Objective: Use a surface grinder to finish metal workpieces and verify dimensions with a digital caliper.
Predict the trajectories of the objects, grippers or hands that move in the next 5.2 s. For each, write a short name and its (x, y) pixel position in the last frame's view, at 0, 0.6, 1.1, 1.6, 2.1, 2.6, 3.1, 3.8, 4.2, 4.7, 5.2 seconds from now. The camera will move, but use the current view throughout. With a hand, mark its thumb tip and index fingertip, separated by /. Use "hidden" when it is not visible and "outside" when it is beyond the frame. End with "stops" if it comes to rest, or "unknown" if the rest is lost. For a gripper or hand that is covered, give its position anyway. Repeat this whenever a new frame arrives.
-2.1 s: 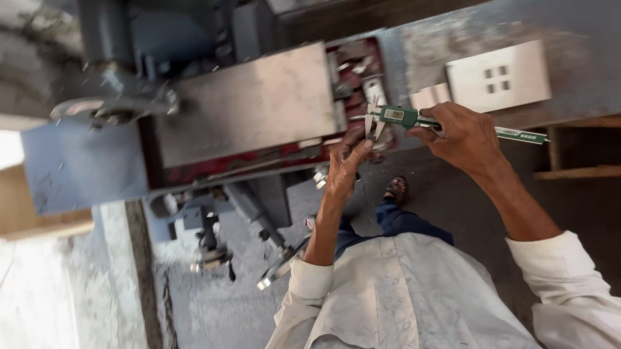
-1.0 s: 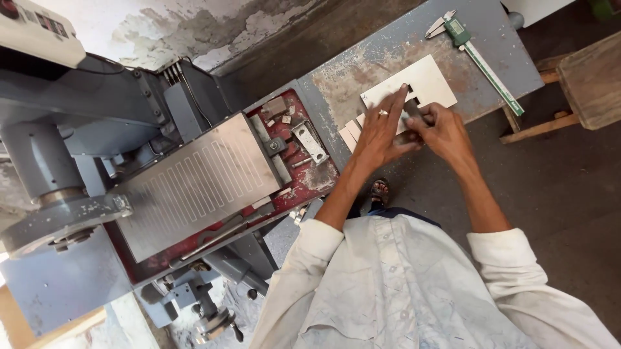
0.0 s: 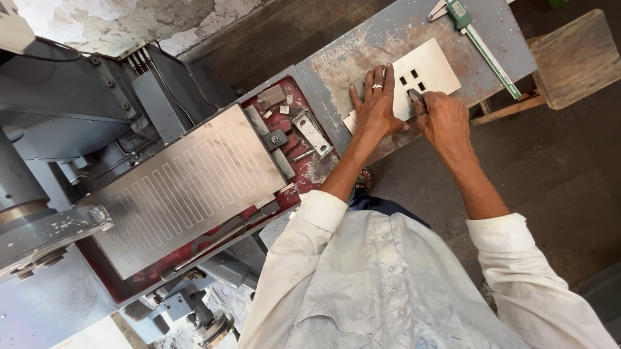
small rectangular steel block: (416, 101) (415, 100) (427, 79) (410, 88) (407, 86) (405, 89) (435, 68) (419, 80) (418, 78) (437, 76) (426, 90)
left hand: (407, 131)/(387, 64) (403, 130)/(391, 65) (405, 129)/(392, 65) (407, 130)/(392, 65) (401, 129)/(390, 65) (395, 125)/(391, 67) (404, 130)/(390, 65) (405, 131)/(392, 65) (399, 130)/(391, 66) (403, 130)/(392, 66) (405, 129)/(392, 65)
right hand: (418, 104)/(426, 105) (416, 104)/(423, 102) (424, 86)/(432, 80) (412, 86)/(417, 83) (409, 89)/(414, 84) (405, 90)/(410, 82) (428, 73)/(435, 66) (422, 84)/(427, 79) (421, 95)/(424, 75) (435, 81)/(436, 74) (430, 93)/(435, 85)

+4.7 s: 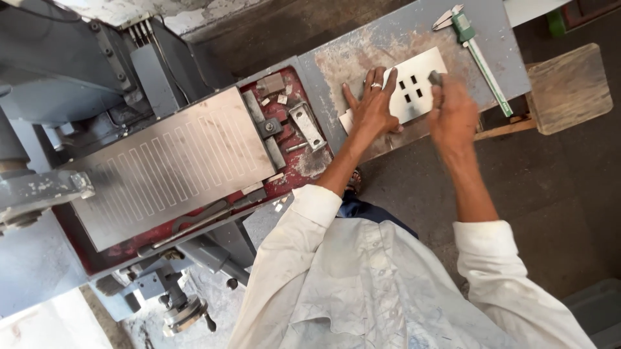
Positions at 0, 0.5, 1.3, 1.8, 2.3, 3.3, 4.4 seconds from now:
small rectangular steel block: (436, 81) (424, 94) (436, 103) (440, 78) (428, 64) (427, 65) (420, 70)
right hand: (434, 86)/(436, 79) (428, 97)/(433, 91) (432, 104)/(440, 95) (438, 75)/(443, 70) (426, 72)/(430, 44) (417, 74)/(418, 50) (423, 76)/(421, 51)

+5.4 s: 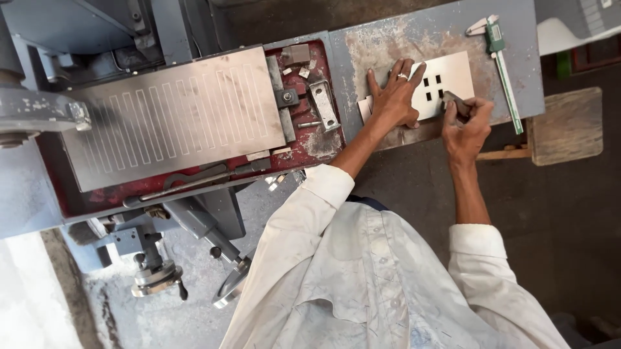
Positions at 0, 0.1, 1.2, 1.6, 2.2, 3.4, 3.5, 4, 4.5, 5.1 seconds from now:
small rectangular steel block: (456, 103) (455, 106) (443, 100) (405, 92) (347, 80) (334, 49) (333, 69) stops
dark cleaning rag: hidden hidden hidden hidden hidden (153, 232) (150, 220) (232, 132) (139, 246) (157, 222)
left hand: (411, 131)/(421, 66) (411, 131)/(421, 66) (410, 130)/(419, 67) (413, 132)/(423, 65) (355, 117)/(339, 93) (164, 222)/(161, 220) (184, 217)/(181, 215) (236, 240)/(234, 228) (160, 243)/(164, 232) (168, 210)/(171, 214)
right hand: (450, 102)/(466, 99) (452, 105)/(468, 105) (443, 101)/(449, 96) (441, 79)/(447, 74) (347, 69)/(354, 50) (319, 59)/(332, 38) (286, 98)/(292, 82) (222, 118)/(226, 97) (148, 257)/(143, 238) (355, 129)/(364, 109)

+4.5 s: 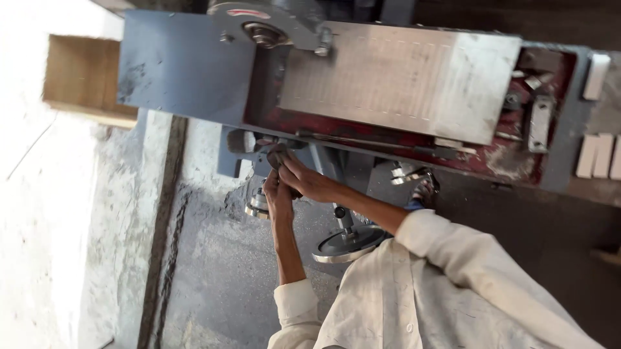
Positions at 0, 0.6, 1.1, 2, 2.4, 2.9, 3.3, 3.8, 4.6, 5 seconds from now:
small rectangular steel block: (587, 156) (587, 156) (574, 148) (391, 160) (374, 81) (370, 78) (341, 92) stops
dark cleaning rag: (280, 159) (282, 148) (298, 156) stops
large chrome-rimmed handwheel: (350, 244) (350, 244) (350, 244) (350, 244) (350, 244) (350, 244) (350, 244) (350, 244) (375, 215) (374, 218)
small chrome handwheel with black handle: (258, 207) (258, 207) (258, 207) (258, 207) (258, 207) (258, 207) (258, 207) (258, 207) (271, 194) (278, 195)
left hand: (282, 167)/(286, 160) (286, 144)/(286, 149) (298, 148)/(295, 146) (272, 151)/(301, 142) (336, 229)/(337, 236) (327, 233)/(333, 245) (334, 235)/(338, 236) (305, 311)/(306, 317) (298, 211)/(264, 194) (282, 207)/(260, 191)
right hand: (281, 172)/(278, 154) (549, 151)/(571, 136) (554, 162)/(575, 151) (401, 160)/(397, 145) (388, 79)/(389, 66) (384, 75)/(384, 63) (357, 113)/(361, 87) (308, 150)/(303, 121) (359, 224)/(356, 227) (386, 232)/(395, 247)

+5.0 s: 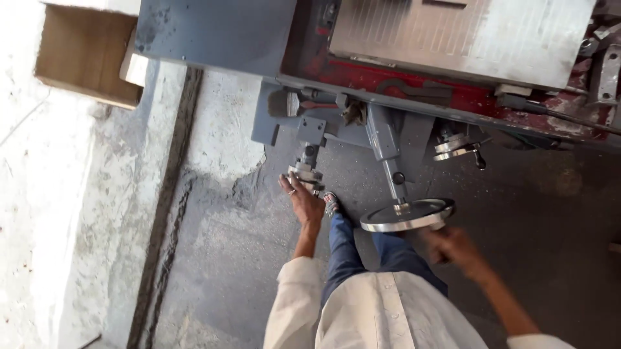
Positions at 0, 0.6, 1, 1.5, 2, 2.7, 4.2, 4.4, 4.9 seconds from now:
large chrome-rimmed handwheel: (408, 215) (459, 237) (472, 247) (475, 241) (472, 233) (481, 229) (479, 232) (473, 230) (479, 232)
small chrome handwheel with black handle: (305, 179) (338, 194) (348, 205) (352, 199) (353, 193) stops
left hand: (308, 193)/(288, 171) (329, 195)/(329, 203) (371, 223)/(374, 222) (344, 205)/(346, 212) (365, 210)/(369, 213) (370, 209)/(367, 198) (333, 191)/(336, 187) (335, 180)/(349, 187) (335, 181)/(346, 196)
right hand: (421, 231)/(428, 249) (408, 246)/(417, 263) (412, 258)/(428, 240) (505, 248)/(508, 251) (442, 238)/(442, 224) (429, 249)/(433, 258) (475, 251)/(480, 259) (495, 233)/(503, 236) (496, 230)/(500, 230)

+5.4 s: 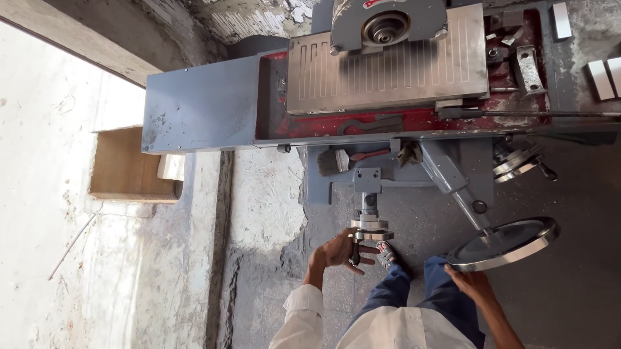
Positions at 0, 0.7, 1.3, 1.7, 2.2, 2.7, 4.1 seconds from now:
large chrome-rimmed handwheel: (503, 243) (490, 244) (492, 242) (489, 236) (500, 251) (498, 243) (509, 224)
small chrome handwheel with black handle: (372, 231) (360, 230) (362, 227) (360, 225) (366, 234) (366, 228) (370, 219)
left hand: (353, 226)/(372, 236) (372, 233)/(373, 232) (388, 230)/(374, 225) (385, 240)/(371, 241) (388, 237)/(384, 236) (369, 233)/(364, 228) (353, 220)/(380, 218)
right hand: (447, 272)/(455, 278) (445, 265)/(451, 263) (431, 272)/(434, 278) (520, 241)/(523, 252) (456, 263)/(462, 263) (441, 270)/(448, 282) (474, 256)/(483, 265)

